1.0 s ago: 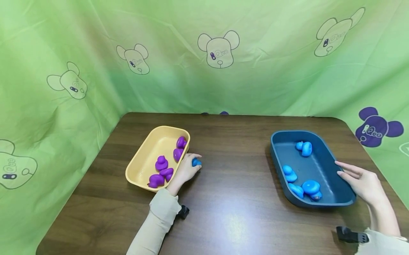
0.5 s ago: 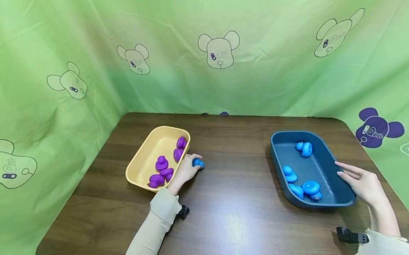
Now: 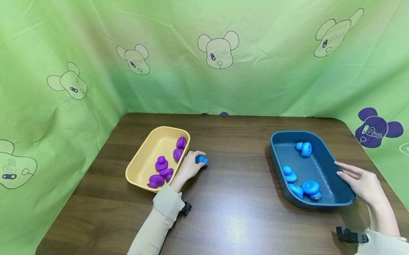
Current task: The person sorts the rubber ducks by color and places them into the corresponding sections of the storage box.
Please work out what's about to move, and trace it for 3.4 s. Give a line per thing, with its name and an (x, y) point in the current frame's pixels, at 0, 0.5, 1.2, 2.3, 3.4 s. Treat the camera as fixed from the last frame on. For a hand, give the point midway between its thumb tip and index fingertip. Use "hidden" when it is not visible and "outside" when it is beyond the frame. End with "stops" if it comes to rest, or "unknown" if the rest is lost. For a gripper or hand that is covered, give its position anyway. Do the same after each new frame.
blue rubber duck: (202, 160) (205, 157) (219, 152) (247, 150) (277, 149)
left hand: (215, 158) (220, 157) (233, 152) (262, 150) (290, 149)

